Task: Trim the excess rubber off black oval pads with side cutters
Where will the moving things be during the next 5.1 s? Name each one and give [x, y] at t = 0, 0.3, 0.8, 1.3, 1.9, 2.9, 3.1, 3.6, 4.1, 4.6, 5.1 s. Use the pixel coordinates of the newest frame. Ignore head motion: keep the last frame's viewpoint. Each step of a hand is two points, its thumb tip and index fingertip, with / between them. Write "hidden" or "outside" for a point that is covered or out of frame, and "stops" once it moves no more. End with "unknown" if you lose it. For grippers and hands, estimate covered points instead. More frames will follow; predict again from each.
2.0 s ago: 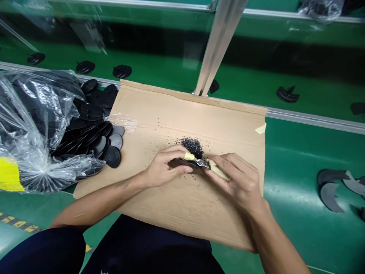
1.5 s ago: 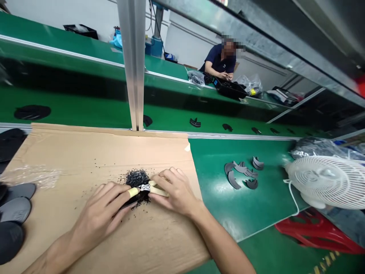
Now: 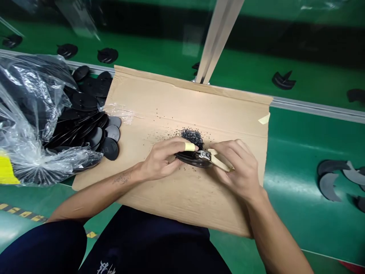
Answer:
yellow-handled side cutters: [214, 158] [215, 158] [212, 160] [222, 141] [224, 145] [235, 142] stops
black oval pad assembly: [193, 158] [192, 158] [197, 162] [181, 131] [158, 58] [133, 49] stops
black curved rubber pad: [197, 68] [197, 68] [197, 68] [197, 68] [197, 68] [199, 134] [195, 148] [209, 148] [198, 153] [198, 156] [198, 156]
small black oval disc: hidden hidden hidden hidden hidden hidden hidden [138, 140] [192, 151] [191, 152] [192, 153]
left hand: [185, 154]/[197, 148] [186, 156]/[198, 148] [188, 158]/[199, 153] [183, 132]/[190, 126] [166, 57]/[162, 51] [188, 126]/[187, 125] [168, 157]/[170, 155] [137, 141]/[136, 138] [196, 151]/[187, 150] [197, 152]/[183, 153] [197, 154]/[191, 150]
right hand: [211, 154]/[208, 147] [211, 153]/[209, 147] [215, 149]/[211, 151] [217, 147]/[216, 139] [224, 142]/[220, 136] [207, 156]/[208, 134] [206, 161]/[195, 150] [207, 151]/[204, 148] [204, 160]/[203, 153] [200, 157]/[205, 159] [202, 155]/[207, 161]

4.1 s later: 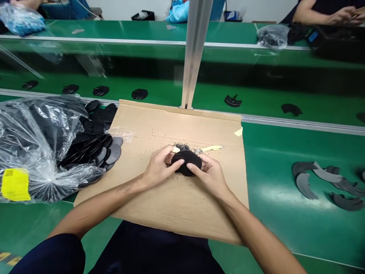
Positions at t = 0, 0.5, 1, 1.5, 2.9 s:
left hand: [183, 158]/[176, 158] [183, 159]/[173, 161] [183, 160]/[179, 158] [185, 168]/[186, 158] [181, 166]/[185, 156]
right hand: [187, 163]/[189, 161] [185, 161]/[192, 166] [186, 160]/[193, 167] [188, 166]/[185, 165] [188, 167]/[185, 157]

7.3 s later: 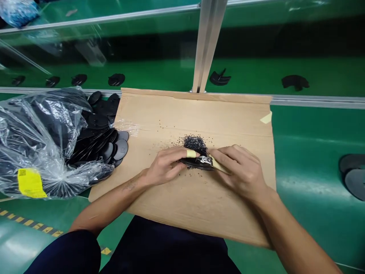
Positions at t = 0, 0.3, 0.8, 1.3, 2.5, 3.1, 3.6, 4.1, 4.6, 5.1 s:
yellow-handled side cutters: [214, 163] [215, 165] [214, 161] [235, 140] [243, 140] stops
black curved rubber pad: [197, 163] [198, 165] [199, 163] [167, 66] [149, 77] stops
black curved rubber pad: [220, 78] [220, 78] [220, 78] [220, 78] [191, 73] [181, 80] [218, 162] [215, 159] [213, 160] [217, 163]
bunch of black oval discs: [119, 147] [119, 147] [119, 147] [119, 147] [119, 147] [119, 147] [119, 147] [117, 142] [129, 136] [133, 140]
left hand: [187, 159]/[198, 155] [191, 163]/[201, 157] [187, 160]/[196, 157] [162, 69]/[166, 66] [197, 65]/[193, 65] [186, 77]/[183, 76] [214, 153]/[214, 146] [116, 138]/[108, 126] [136, 138]/[135, 129] [118, 104]/[119, 90]
right hand: [214, 157]/[207, 152] [221, 156]/[210, 156] [221, 154]/[211, 152] [230, 137]/[230, 135] [229, 143]/[229, 140] [229, 141]/[228, 138] [213, 157]/[205, 133] [205, 153]/[206, 147] [204, 151]/[206, 146] [206, 153]/[207, 147]

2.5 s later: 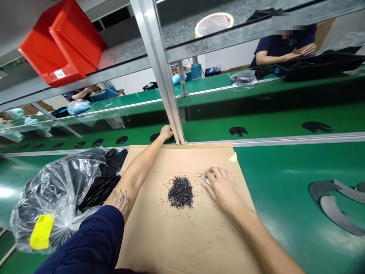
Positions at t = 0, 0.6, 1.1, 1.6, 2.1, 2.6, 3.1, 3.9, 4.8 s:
black curved rubber pad: [172, 132] [163, 137] [176, 188] [178, 189] [178, 190] [178, 191] [181, 188] stops
bunch of black oval discs: [116, 188] [116, 188] [116, 188] [114, 186] [125, 179] [128, 182] stops
left hand: [177, 126]/[176, 126] [170, 134]/[168, 133] [184, 186]/[186, 181] [115, 183]/[111, 172] [131, 181]/[132, 173] [122, 155]/[124, 146] [116, 161]/[124, 149] [115, 159]/[116, 152] [127, 142]/[126, 142]
right hand: [204, 179]/[204, 176] [201, 177]/[203, 174] [180, 188]/[181, 171] [177, 186]/[184, 183] [178, 185]/[185, 182] [178, 186]/[185, 183] [180, 186]/[186, 184] stops

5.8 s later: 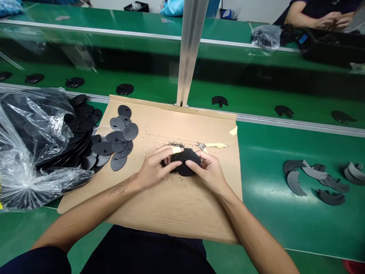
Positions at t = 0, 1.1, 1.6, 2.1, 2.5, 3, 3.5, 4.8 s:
black curved rubber pad: [185, 161] [181, 161] [179, 167] [179, 170] [179, 170] [179, 168] [174, 164] [170, 151]
left hand: [181, 160]/[185, 149] [182, 160]/[185, 150] [181, 167]/[185, 161] [179, 168]/[184, 163] [180, 169]/[182, 163] [182, 170]/[184, 161] [169, 168]/[183, 160] [170, 143]/[174, 142]
right hand: [186, 160]/[189, 160] [185, 161]/[184, 164] [184, 165]/[179, 165] [185, 166]/[178, 166] [185, 166]/[178, 167] [181, 168]/[178, 169] [185, 164]/[181, 164] [201, 153]/[208, 138]

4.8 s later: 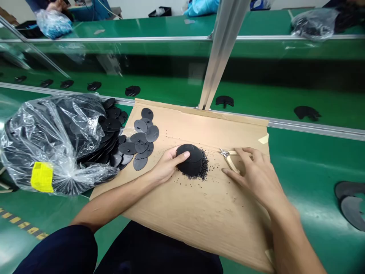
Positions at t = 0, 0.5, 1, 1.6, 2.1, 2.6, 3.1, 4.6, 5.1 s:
yellow-handled side cutters: [230, 158] [222, 168] [219, 172] [215, 171] [217, 168] [216, 178] [221, 171] [234, 164] [239, 160]
black curved rubber pad: [189, 159] [191, 164] [192, 167] [190, 168] [191, 169] [194, 169] [197, 168] [202, 163] [207, 171]
left hand: [191, 152]/[194, 150] [196, 166]/[199, 157] [196, 169]/[199, 161] [197, 170]/[198, 163] [197, 170]/[202, 160] [197, 171]/[197, 164] [189, 167]/[198, 162] [202, 164]/[207, 158] [213, 165]/[214, 167]
right hand: [223, 163]/[231, 147] [218, 168]/[215, 156] [212, 173]/[209, 159] [211, 171]/[209, 161] [211, 167]/[211, 159] [208, 173]/[207, 169] [218, 166]/[213, 161] [215, 165]/[217, 155] [226, 170]/[219, 169]

